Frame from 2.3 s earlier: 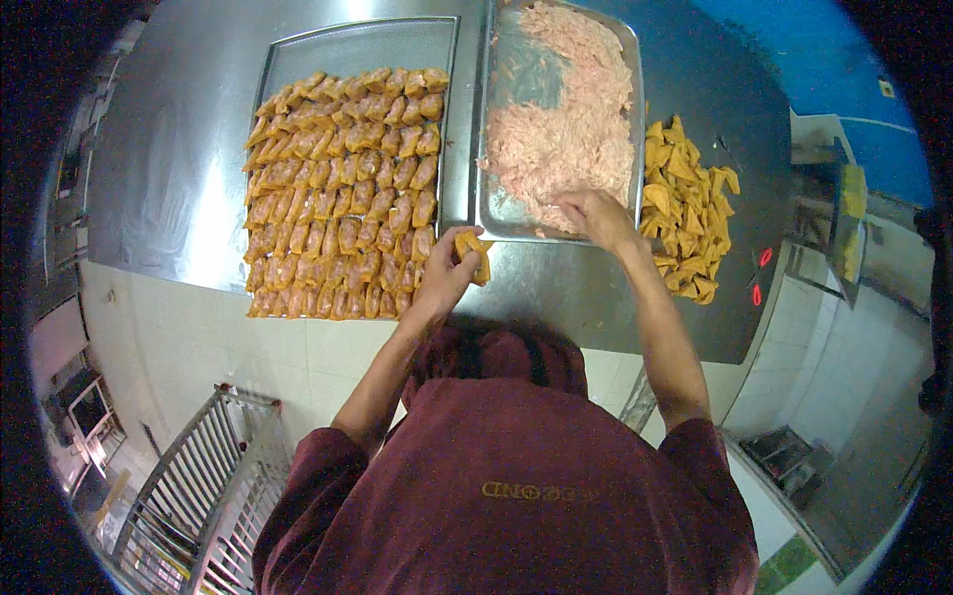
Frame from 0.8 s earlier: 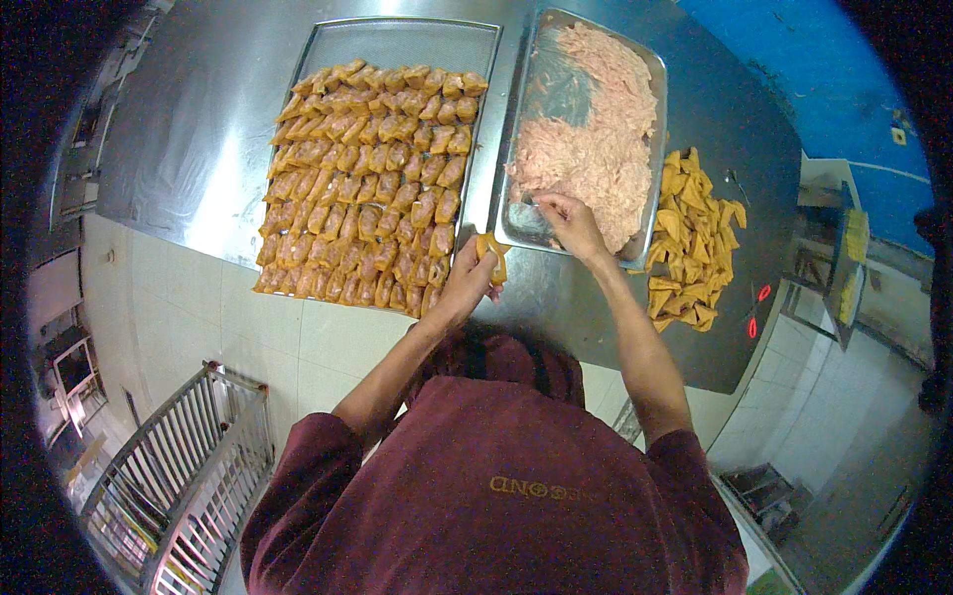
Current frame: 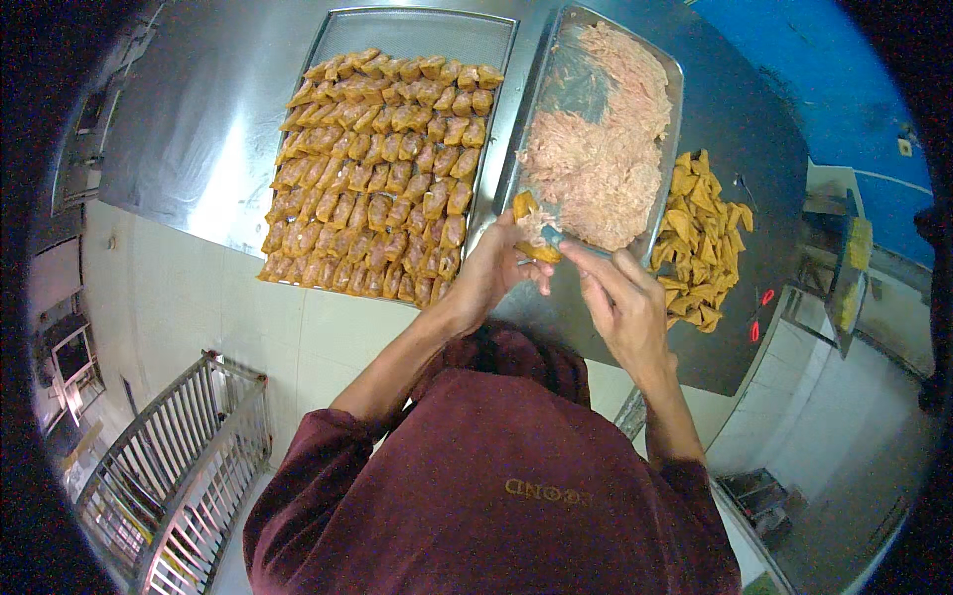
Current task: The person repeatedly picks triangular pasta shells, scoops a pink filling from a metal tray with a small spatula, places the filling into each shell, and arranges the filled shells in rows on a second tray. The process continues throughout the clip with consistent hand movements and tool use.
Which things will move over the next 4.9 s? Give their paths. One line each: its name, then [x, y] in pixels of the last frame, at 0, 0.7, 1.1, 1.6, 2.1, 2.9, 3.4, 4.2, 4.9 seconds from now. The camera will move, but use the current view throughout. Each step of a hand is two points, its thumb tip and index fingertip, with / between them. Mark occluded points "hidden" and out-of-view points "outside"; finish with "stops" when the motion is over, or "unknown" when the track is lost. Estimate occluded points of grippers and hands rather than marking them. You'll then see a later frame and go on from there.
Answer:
small metal spatula: [557, 238] [568, 270] [566, 280] [586, 271] [589, 293] [571, 265] [542, 257] [573, 261] [567, 256]
yellow triangular shell: [532, 228] [537, 257] [542, 278] [530, 280] [528, 272] [527, 238] [524, 216] [291, 66] [310, 76]
left hand: [517, 216]/[549, 217] [523, 212]/[565, 254] [542, 221]/[560, 282] [543, 218]/[564, 284] [540, 209]/[575, 273] [507, 185]/[552, 222] [486, 184]/[535, 202] [293, 54]/[285, 68] [308, 64]/[297, 75]
right hand: [590, 275]/[572, 243] [601, 312]/[578, 276] [607, 326]/[581, 288] [634, 309]/[606, 278] [636, 328]/[610, 293] [612, 308]/[590, 271] [578, 307]/[555, 271] [600, 297]/[588, 268] [593, 284]/[582, 261]

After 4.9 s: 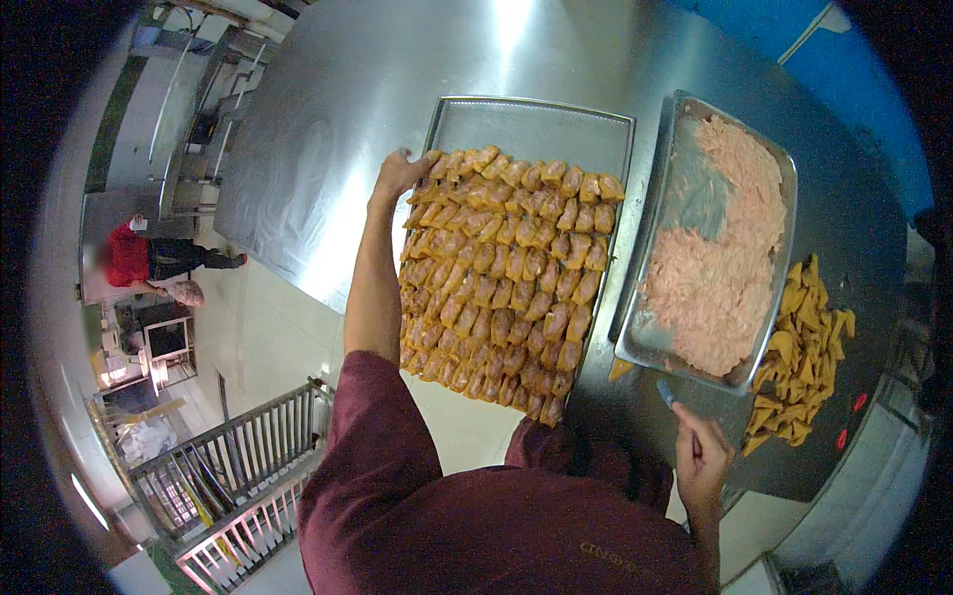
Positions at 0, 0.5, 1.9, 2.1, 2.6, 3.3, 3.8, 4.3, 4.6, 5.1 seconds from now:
small metal spatula: [669, 397] [675, 396] [781, 396] [779, 397] [759, 441] [734, 353] [728, 314] [708, 314] [714, 303] [703, 350]
yellow triangular shell: hidden hidden [760, 401] [752, 412] [729, 430] [611, 347] [616, 362] [616, 367] [619, 367] [625, 369]
left hand: [426, 152]/[416, 160] [435, 167]/[429, 161] [647, 300]/[674, 275] [707, 398]/[722, 371] [725, 432]/[736, 417] [615, 337]/[611, 340] [615, 352]/[614, 352] [616, 360]/[616, 361] [618, 360]/[618, 359] [627, 358]/[631, 352]
right hand: [687, 426]/[681, 405] [689, 424]/[685, 404] [768, 400]/[776, 398] [760, 422]/[765, 415] [733, 444]/[741, 436] [738, 367]/[737, 356] [735, 330]/[731, 320] [714, 324]/[709, 315] [723, 315]/[719, 308] [712, 367]/[704, 355]

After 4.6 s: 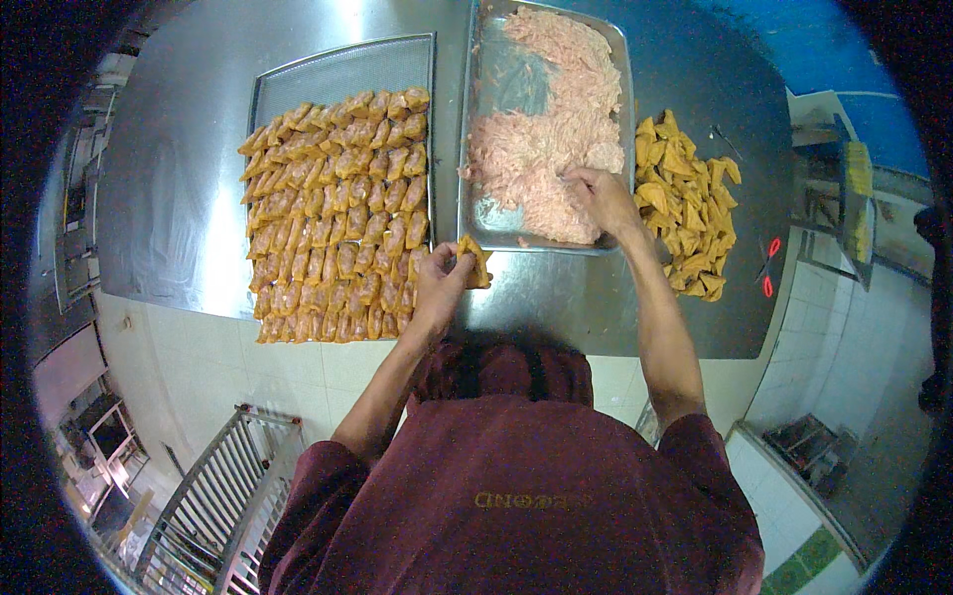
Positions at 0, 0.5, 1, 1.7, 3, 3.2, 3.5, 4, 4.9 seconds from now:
small metal spatula: [563, 176] [553, 214] [522, 261] [497, 305] [515, 297] [498, 312] [501, 316] [549, 259] [618, 263]
yellow triangular shell: [475, 262] [470, 256] [503, 259] [475, 297] [433, 323] [456, 338] [464, 328] [464, 247] [411, 79]
left hand: [470, 255]/[472, 255] [468, 243]/[473, 237] [476, 234]/[518, 220] [433, 231]/[504, 267] [435, 250]/[482, 306] [461, 255]/[500, 316] [467, 250]/[504, 309] [459, 200]/[484, 240] [405, 75]/[401, 78]
right hand: [575, 185]/[570, 179] [569, 227]/[557, 219] [566, 304]/[537, 269] [559, 345]/[515, 317] [594, 333]/[540, 310] [581, 349]/[521, 326] [586, 349]/[526, 328] [608, 301]/[568, 269] [640, 300]/[632, 273]

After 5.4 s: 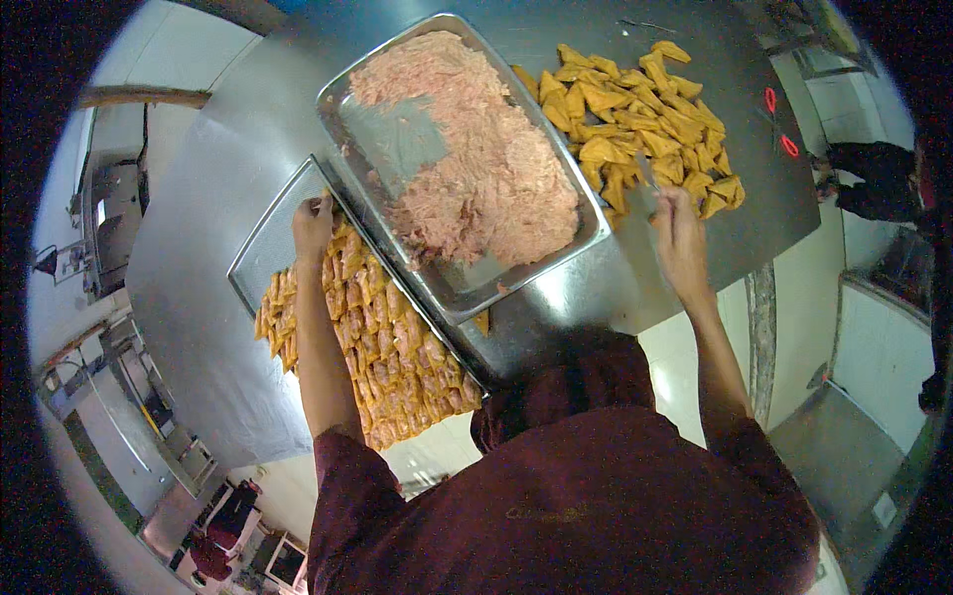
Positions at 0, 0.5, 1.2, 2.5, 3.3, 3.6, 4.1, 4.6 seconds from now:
small metal spatula: [649, 178] [625, 166] [606, 210] [540, 290] [470, 220] [475, 242] [510, 261] [492, 299]
yellow triangular shell: hidden [614, 181] [571, 227] [528, 297] [465, 317] [468, 324] [448, 330] [463, 326]
left hand: [327, 197]/[322, 202] [338, 211]/[325, 205] [526, 297]/[523, 282] [525, 312]/[518, 287] [459, 323]/[453, 310] [459, 324]/[456, 313] [436, 328]/[443, 322] [454, 326]/[464, 312]
right hand: [655, 206]/[658, 191] [626, 177]/[631, 166] [604, 234]/[618, 219] [538, 328]/[546, 301] [487, 228]/[478, 220] [485, 239]/[483, 236] [519, 257]/[515, 255] [505, 300]/[494, 295]

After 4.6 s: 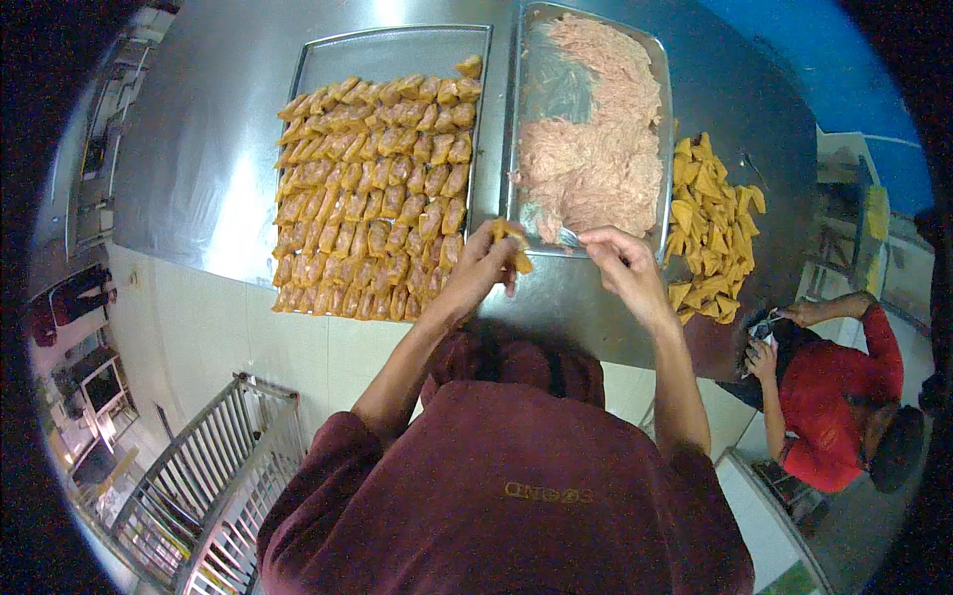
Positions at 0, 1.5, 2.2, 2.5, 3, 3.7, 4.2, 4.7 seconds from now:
small metal spatula: [573, 239] [549, 264] [572, 256] [587, 256] [613, 244] [685, 202] [670, 267] [647, 251]
yellow triangular shell: [512, 245] [538, 253] [443, 70] [445, 65] [439, 71] [452, 69] stops
yellow triangular shell: hidden hidden hidden hidden hidden [675, 212] [644, 261] [615, 274]
left hand: [514, 239]/[522, 235] [499, 201]/[544, 238] [451, 72]/[443, 77] [448, 55]/[440, 63] [439, 69]/[436, 66] [499, 141]/[494, 119] [643, 273]/[649, 245] [606, 270]/[614, 251]
right hand: [586, 248]/[574, 239] [602, 307]/[570, 273] [601, 290]/[591, 261] [612, 291]/[605, 264] [636, 278]/[632, 254] [671, 222]/[691, 208] [641, 278]/[649, 258] [630, 274]/[624, 272]

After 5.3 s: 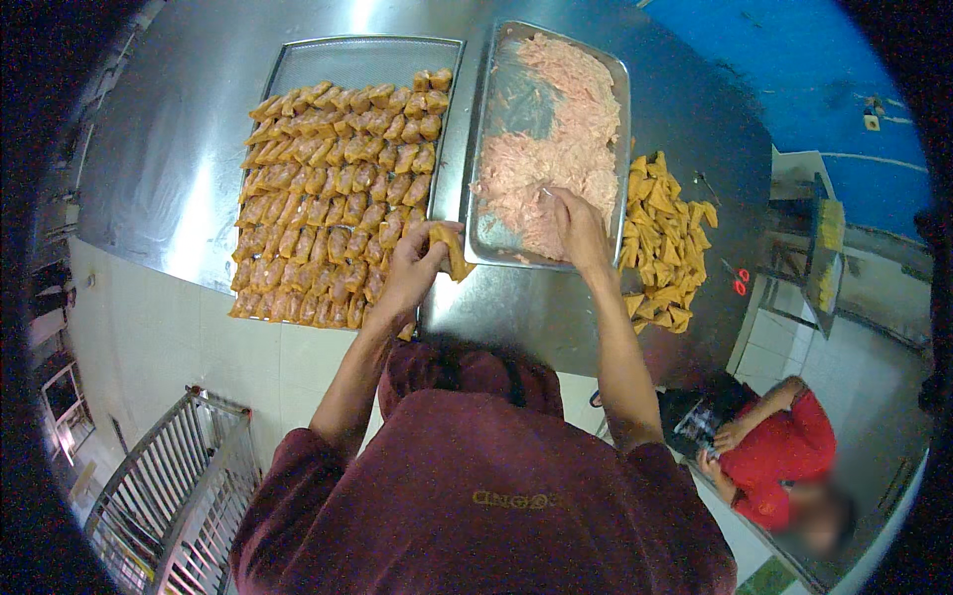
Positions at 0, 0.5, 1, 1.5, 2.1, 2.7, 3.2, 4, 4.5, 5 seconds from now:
small metal spatula: [542, 192] [510, 200] [509, 190] [501, 211] [512, 217] [499, 240] [494, 276] [497, 269] [491, 257] [544, 260]
yellow triangular shell: [450, 248] [435, 246] [439, 242] [428, 243] [438, 240] [436, 242] [482, 258] [465, 255] [467, 217] [393, 75]
left hand: [447, 243]/[459, 228] [428, 243]/[439, 233] [431, 234]/[441, 229] [422, 238]/[427, 226] [437, 240]/[442, 225] [435, 239]/[439, 225] [457, 228]/[492, 234] [434, 207]/[477, 244] [428, 187]/[471, 212] [396, 75]/[394, 81]
right hand: [556, 203]/[550, 192] [527, 208]/[516, 203] [527, 202]/[520, 194] [514, 218]/[507, 214] [529, 220]/[519, 214] [518, 254]/[503, 242] [540, 310]/[511, 275] [547, 305]/[516, 270] [533, 303]/[506, 269] [569, 297]/[560, 264]

